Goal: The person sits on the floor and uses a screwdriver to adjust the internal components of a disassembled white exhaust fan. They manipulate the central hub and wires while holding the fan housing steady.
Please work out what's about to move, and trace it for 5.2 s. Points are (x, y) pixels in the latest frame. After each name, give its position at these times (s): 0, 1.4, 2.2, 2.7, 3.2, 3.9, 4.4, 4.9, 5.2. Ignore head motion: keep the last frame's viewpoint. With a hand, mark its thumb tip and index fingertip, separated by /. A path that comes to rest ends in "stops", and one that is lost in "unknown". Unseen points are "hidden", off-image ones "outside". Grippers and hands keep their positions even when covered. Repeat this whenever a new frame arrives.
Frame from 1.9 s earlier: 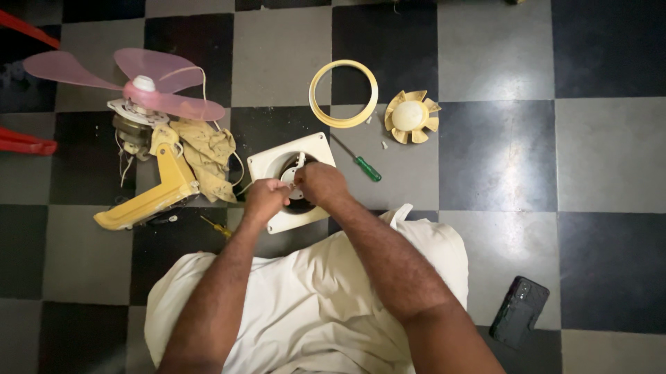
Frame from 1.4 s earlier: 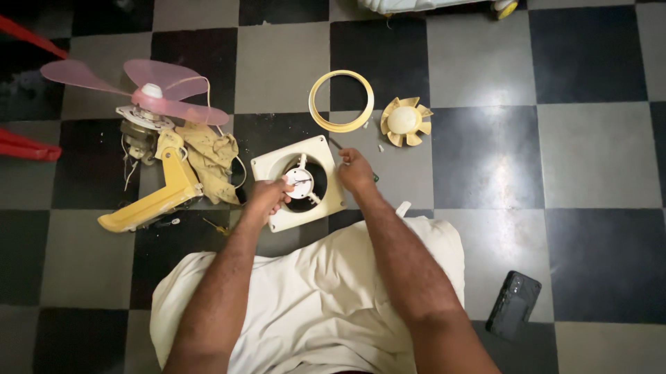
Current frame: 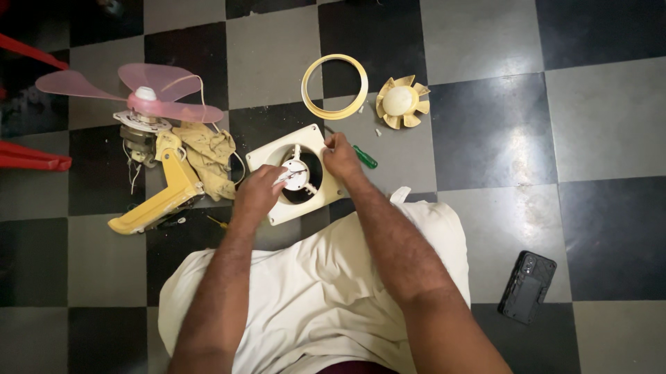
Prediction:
right hand: (324, 149)/(329, 143) (315, 152)/(316, 144) (298, 173)/(296, 169) (296, 176)/(295, 172) stops

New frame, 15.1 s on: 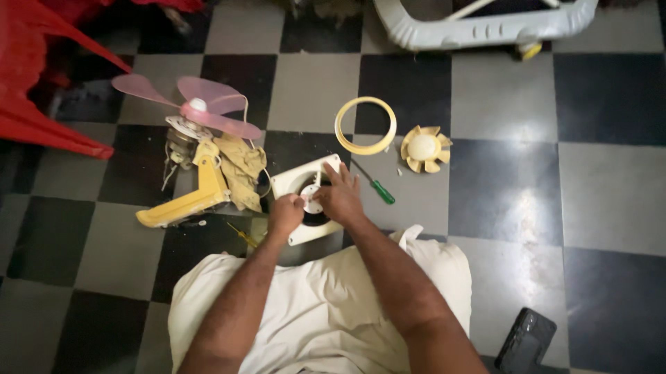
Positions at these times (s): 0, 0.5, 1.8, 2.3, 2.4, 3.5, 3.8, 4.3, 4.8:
white square exhaust fan housing: (313, 198) (309, 200) (265, 221) (265, 221) (265, 221) (280, 230) (258, 216) (262, 196) (253, 206)
white power cord with thin wire ends: (306, 199) (307, 200) (252, 229) (252, 229) (252, 229) (252, 229) (252, 229) (264, 198) (257, 204)
left hand: (304, 197)/(302, 202) (308, 202)/(308, 203) outside outside outside (121, 260)/(116, 250) (221, 210)/(220, 206) (261, 212)/(261, 202) (254, 210)/(254, 209)
right hand: (318, 201)/(316, 198) (318, 201)/(316, 194) (140, 301)/(143, 266) (176, 223)/(196, 190) (179, 227)/(198, 194) (288, 230)/(292, 210) (307, 195)/(307, 185) (281, 194)/(282, 190) (273, 198)/(272, 194)

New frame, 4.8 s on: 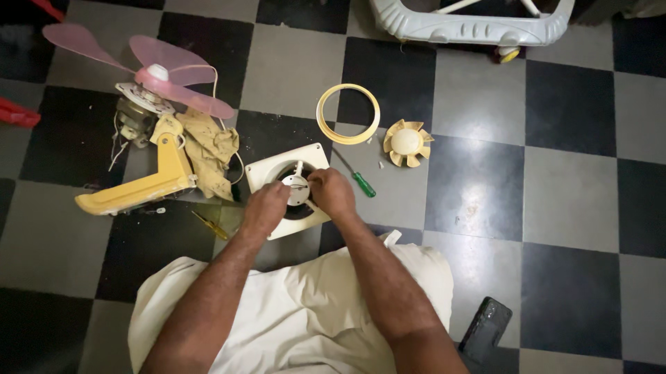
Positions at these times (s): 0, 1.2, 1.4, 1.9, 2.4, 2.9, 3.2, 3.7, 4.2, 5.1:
white power cord with thin wire ends: (290, 188) (295, 193) (293, 193) (294, 195) (285, 200) (292, 192) (292, 193) (291, 193) (291, 195) (253, 215)
small white plastic wire connector: (381, 164) (381, 164) (381, 164) (381, 164) (370, 161) (359, 158) (338, 169) (318, 180) (322, 176) (314, 175)
left hand: (287, 194)/(287, 193) (292, 203)/(294, 195) (292, 197)/(292, 196) (295, 194)/(288, 199) (274, 189)/(274, 188) (292, 195)/(293, 190) (287, 194)/(292, 191) (288, 193)/(290, 187) (290, 198)/(291, 192) (251, 195)/(252, 188)
right hand: (313, 183)/(311, 179) (342, 162)/(344, 157) (351, 158)/(353, 153) (403, 147)/(402, 146) (384, 166)/(383, 165) (353, 156)/(353, 149) (332, 167)/(331, 161) (315, 178)/(313, 172) (317, 177)/(317, 168) (315, 175)/(309, 172)

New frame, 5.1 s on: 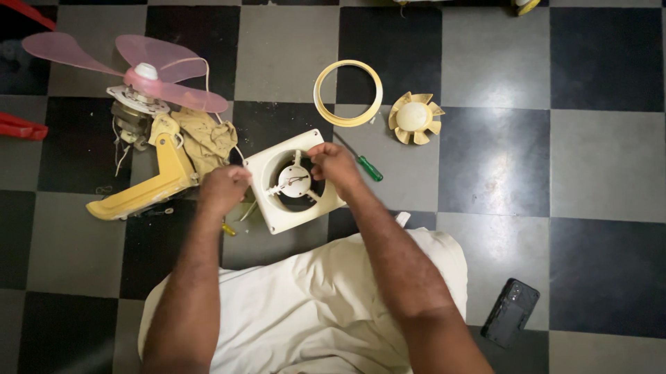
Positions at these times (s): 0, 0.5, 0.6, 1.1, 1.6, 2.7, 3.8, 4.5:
white power cord with thin wire ends: (255, 204) (255, 218) (246, 221) (238, 208) (240, 209) (273, 194) (289, 181) (283, 182)
left hand: (251, 183)/(251, 177) (253, 205)/(254, 201) (252, 204)/(252, 205) (249, 193)/(249, 195) (251, 198)/(249, 196) (274, 193)/(268, 193) (288, 181)/(292, 176) (285, 183)/(288, 176)
right hand: (314, 159)/(308, 155) (288, 189)/(289, 178) (290, 187)/(290, 183) (288, 188)/(289, 186) (287, 185)/(287, 185) (293, 184)/(291, 182) (306, 181)/(301, 181) (291, 186)/(291, 185)

